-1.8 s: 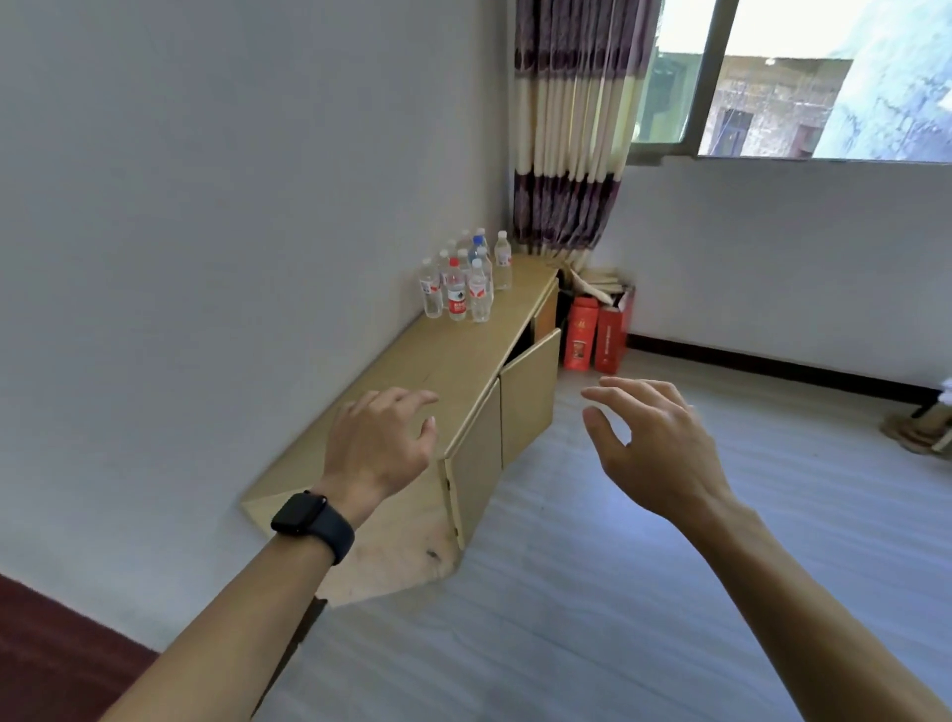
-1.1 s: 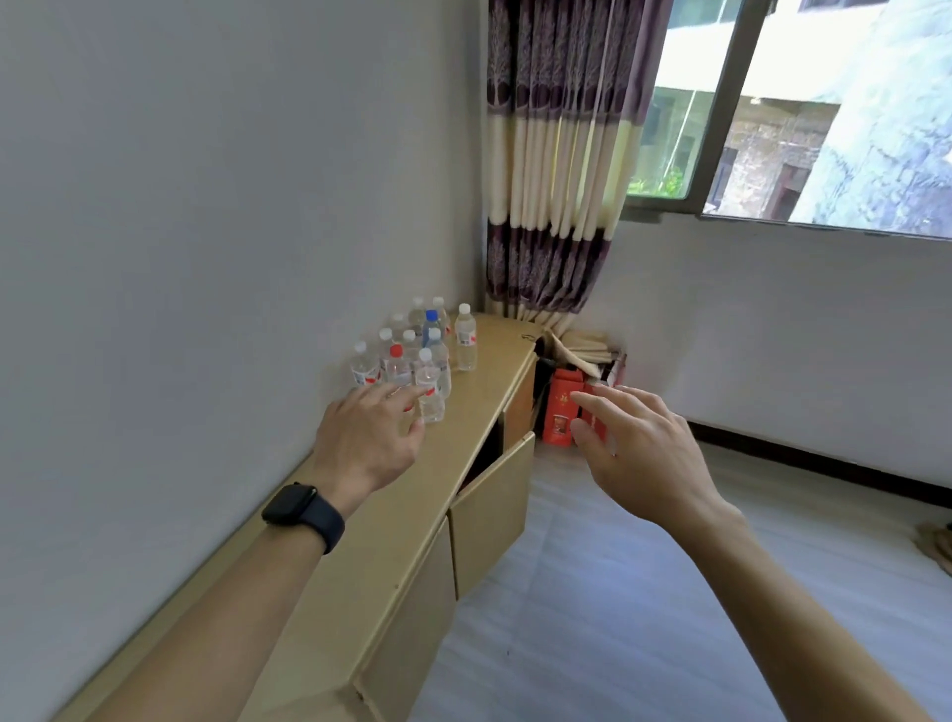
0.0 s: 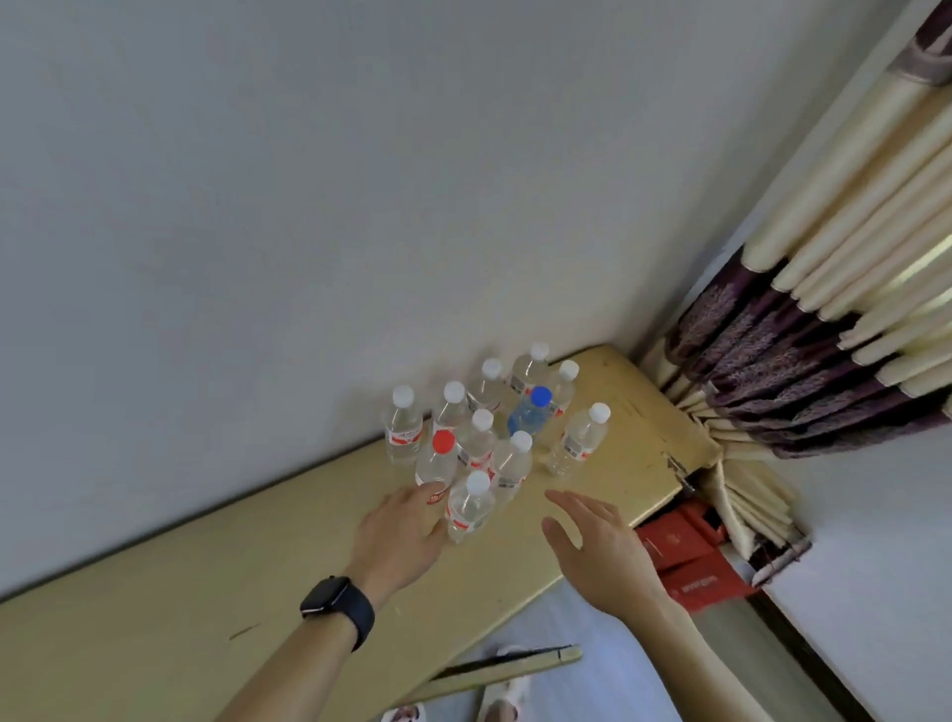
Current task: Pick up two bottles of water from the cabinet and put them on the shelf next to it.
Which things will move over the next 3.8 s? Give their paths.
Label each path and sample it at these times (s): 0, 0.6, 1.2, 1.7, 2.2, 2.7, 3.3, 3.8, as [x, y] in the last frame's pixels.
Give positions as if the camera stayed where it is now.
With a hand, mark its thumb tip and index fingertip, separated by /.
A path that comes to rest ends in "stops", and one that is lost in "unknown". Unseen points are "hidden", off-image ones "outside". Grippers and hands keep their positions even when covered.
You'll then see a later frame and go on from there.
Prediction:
clear water bottle with white cap: [467, 508] [473, 496] [502, 524] outside outside hidden hidden hidden
clear water bottle with white cap: [509, 467] [504, 459] [580, 565] outside hidden hidden hidden hidden
left hand: [443, 518]/[444, 483] [497, 476]/[474, 462] [528, 512]/[514, 491] outside unknown
right hand: [549, 515]/[547, 484] [502, 447]/[507, 433] [611, 541]/[627, 547] outside unknown

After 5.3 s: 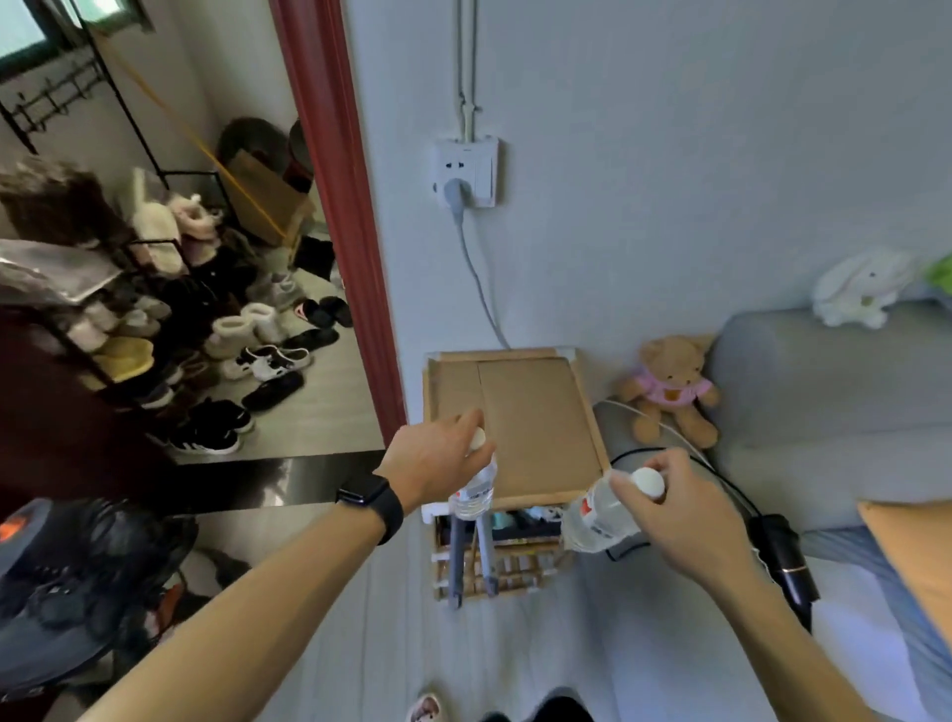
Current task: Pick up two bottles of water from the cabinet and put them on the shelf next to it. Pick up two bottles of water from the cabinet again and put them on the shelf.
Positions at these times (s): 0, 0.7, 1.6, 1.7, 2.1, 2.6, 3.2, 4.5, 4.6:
clear water bottle with white cap: [473, 482] [546, 337] [544, 328] [545, 329] [544, 333] [540, 331] [540, 332] hidden hidden
clear water bottle with white cap: [607, 514] [580, 336] [577, 326] [578, 326] [575, 330] [572, 329] [571, 330] hidden hidden
left hand: [492, 433]/[472, 426] [547, 300]/[521, 301] [551, 333]/[541, 303] [557, 333]/[541, 303] [555, 339]/[540, 307] [555, 336]/[530, 299] [556, 333]/[532, 304] outside outside
right hand: [614, 475]/[644, 479] [579, 309]/[600, 318] [571, 315]/[582, 308] [569, 314]/[583, 306] [570, 312]/[572, 307] [564, 315]/[567, 307] [562, 315]/[567, 304] outside outside

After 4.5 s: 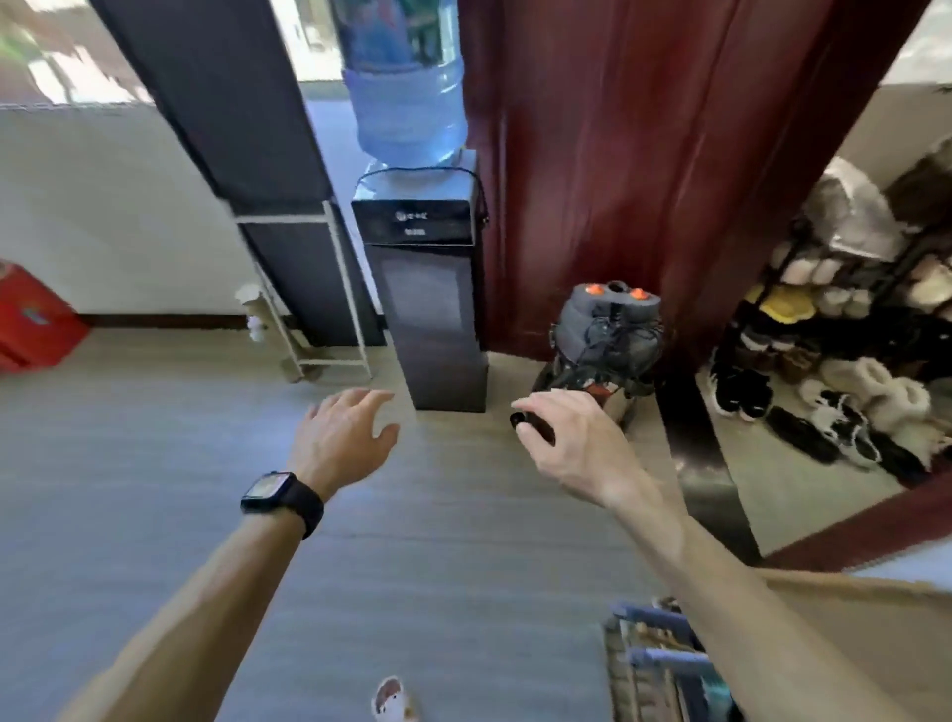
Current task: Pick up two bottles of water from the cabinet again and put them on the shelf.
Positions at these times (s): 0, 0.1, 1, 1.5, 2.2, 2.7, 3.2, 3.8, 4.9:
left hand: [398, 421]/[391, 390] [317, 414]/[309, 379] [32, 380]/[23, 362] outside outside outside outside outside outside
right hand: [522, 426]/[516, 410] [440, 401]/[436, 384] [124, 323]/[124, 309] [23, 271]/[24, 265] outside outside outside outside outside

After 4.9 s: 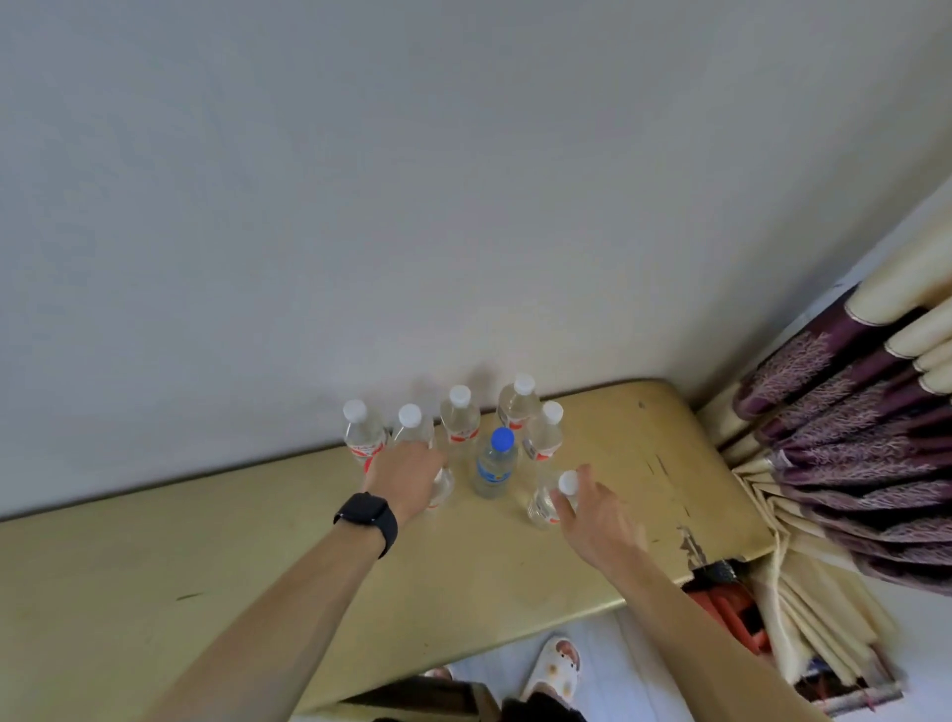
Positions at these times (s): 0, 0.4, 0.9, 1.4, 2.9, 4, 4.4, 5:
clear water bottle with white cap: [437, 484] [442, 548] [448, 539] [468, 594] hidden hidden hidden hidden
clear water bottle with white cap: [552, 500] [543, 532] [531, 548] [589, 629] hidden hidden hidden hidden
left hand: [424, 472]/[438, 457] [436, 533]/[439, 518] [455, 531]/[440, 497] [494, 578]/[484, 541] unknown
right hand: [553, 487]/[578, 475] [544, 522]/[571, 517] [527, 529]/[545, 512] [632, 642]/[656, 650] unknown

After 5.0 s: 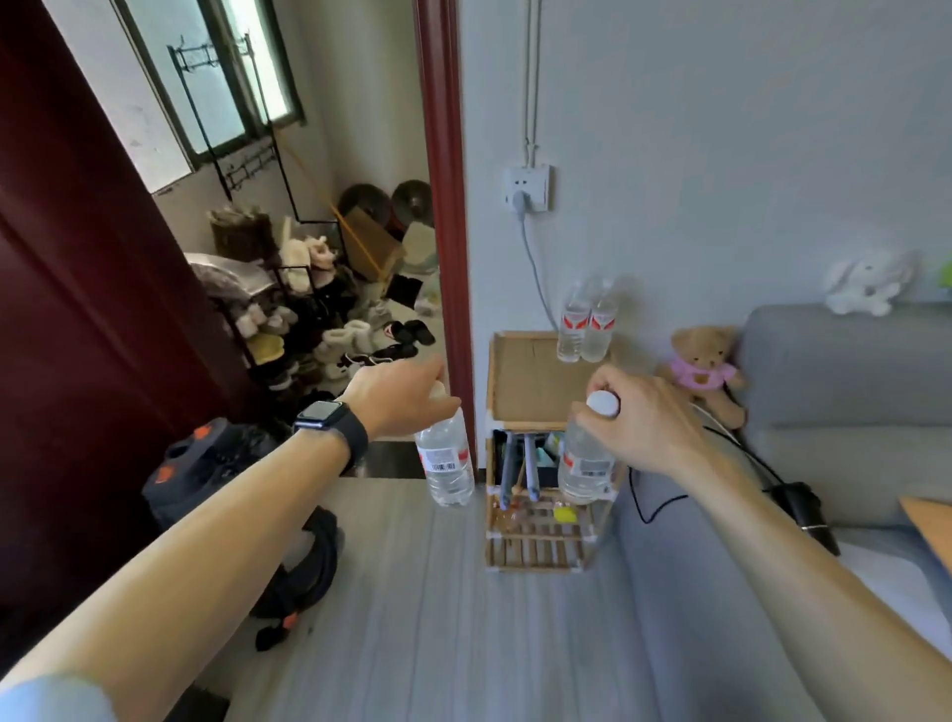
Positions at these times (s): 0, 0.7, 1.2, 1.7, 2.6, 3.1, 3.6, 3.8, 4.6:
clear water bottle with white cap: [443, 453] [493, 350] [520, 334] [526, 333] [524, 333] [525, 330] [523, 315] stops
clear water bottle with white cap: [589, 450] [558, 352] [549, 335] [555, 337] [558, 337] [558, 334] [548, 317] stops
left hand: [453, 395]/[430, 387] [508, 312]/[496, 304] [529, 300]/[521, 295] [545, 300]/[527, 295] [535, 306]/[526, 298] [539, 302]/[528, 296] [534, 290]/[527, 283] stops
right hand: [575, 409]/[601, 407] [551, 315]/[565, 319] [541, 296]/[549, 300] [556, 306]/[552, 296] [559, 306]/[565, 303] [555, 295]/[562, 296] [547, 279]/[560, 283] stops

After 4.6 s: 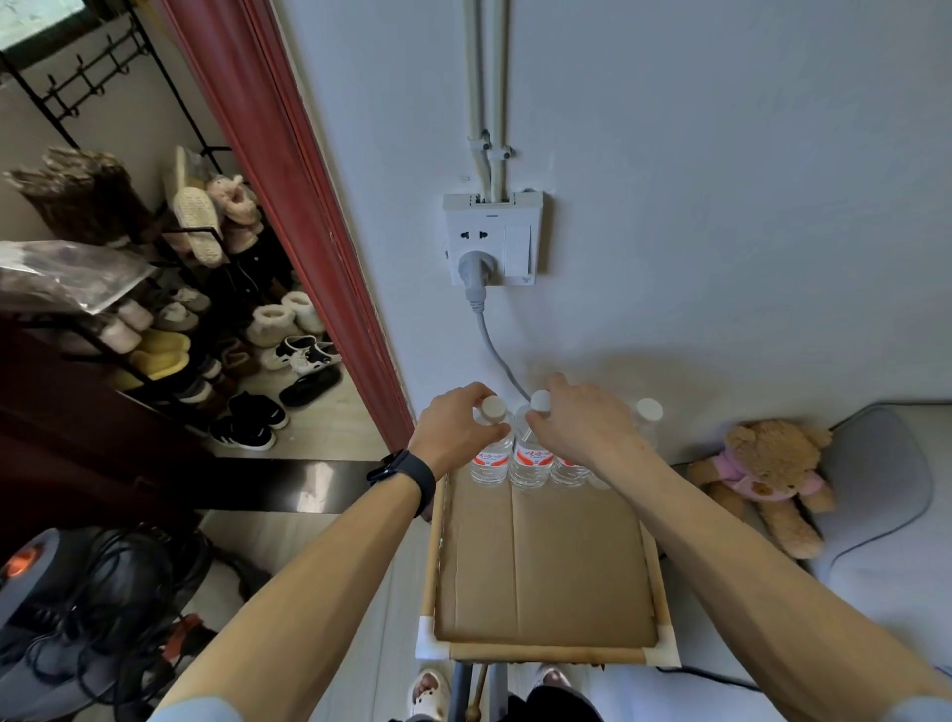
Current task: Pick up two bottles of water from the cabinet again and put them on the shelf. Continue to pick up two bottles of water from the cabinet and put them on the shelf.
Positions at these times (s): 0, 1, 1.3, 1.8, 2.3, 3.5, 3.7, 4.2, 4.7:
left hand: [508, 424]/[493, 400] [503, 427]/[490, 398] [493, 441]/[473, 387] [468, 572]/[462, 535] outside unknown
right hand: [535, 403]/[557, 391] [544, 423]/[550, 397] [556, 445]/[546, 385] [555, 592]/[550, 554] outside unknown

